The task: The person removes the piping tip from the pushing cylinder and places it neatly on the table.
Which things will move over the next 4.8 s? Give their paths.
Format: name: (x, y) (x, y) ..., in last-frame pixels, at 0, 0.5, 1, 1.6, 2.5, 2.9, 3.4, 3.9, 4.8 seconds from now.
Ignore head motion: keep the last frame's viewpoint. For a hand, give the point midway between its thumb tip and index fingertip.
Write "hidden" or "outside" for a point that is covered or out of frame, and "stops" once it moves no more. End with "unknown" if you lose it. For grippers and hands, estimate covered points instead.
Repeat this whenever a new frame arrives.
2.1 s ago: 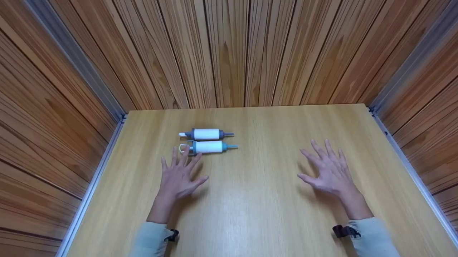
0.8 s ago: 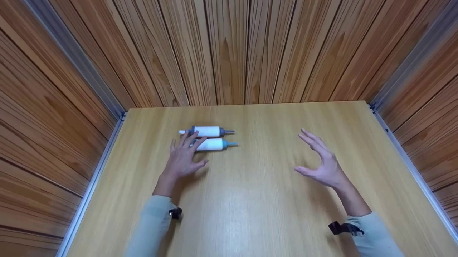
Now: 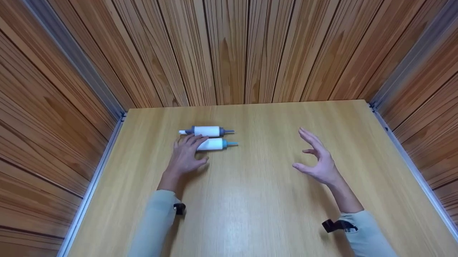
white piping cylinder with plunger: (208, 144) (208, 144) (209, 147) (208, 149) (208, 146) (212, 142) (220, 141) (226, 143) (239, 147)
blue piping tip: (228, 144) (228, 144) (227, 143) (227, 144) (227, 142) (233, 138) (242, 138) (248, 142) (263, 147)
left hand: (212, 148) (212, 148) (211, 150) (210, 150) (208, 147) (213, 144) (221, 143) (227, 145) (240, 148)
right hand: (301, 149) (300, 148) (300, 147) (300, 150) (297, 154) (293, 153) (291, 150) (283, 150) (274, 151)

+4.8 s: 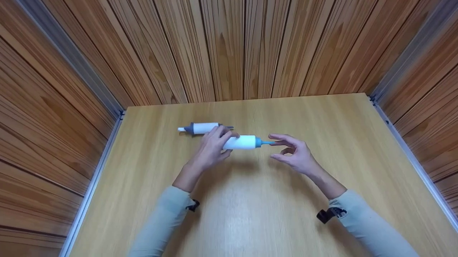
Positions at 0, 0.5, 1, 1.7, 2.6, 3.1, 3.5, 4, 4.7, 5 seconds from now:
white piping cylinder with plunger: (238, 143) (245, 146) (246, 148) (245, 151) (247, 153) (249, 156) stops
blue piping tip: (262, 142) (269, 147) (270, 149) (270, 151) (273, 154) (276, 157) (276, 159) (276, 161) (277, 158) (277, 157)
left hand: (239, 144) (245, 147) (247, 150) (250, 152) (254, 156) (255, 159) stops
right hand: (274, 147) (272, 149) (270, 150) (270, 153) (269, 155) (272, 158) (273, 161) (276, 164) (273, 158) (275, 158)

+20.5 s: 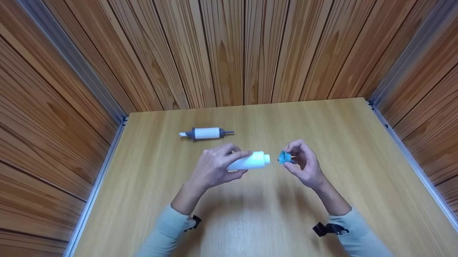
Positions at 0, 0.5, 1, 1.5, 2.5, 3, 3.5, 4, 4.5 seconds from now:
white piping cylinder with plunger: (246, 161) (239, 161) (234, 162) (233, 160) (230, 159) stops
blue piping tip: (285, 158) (293, 155) (299, 152) (298, 154) (296, 155) stops
left hand: (252, 163) (246, 162) (241, 163) (240, 161) (236, 159) stops
right hand: (290, 159) (299, 156) (303, 154) (304, 156) (302, 157) (302, 157) (301, 157) (297, 157) (296, 157)

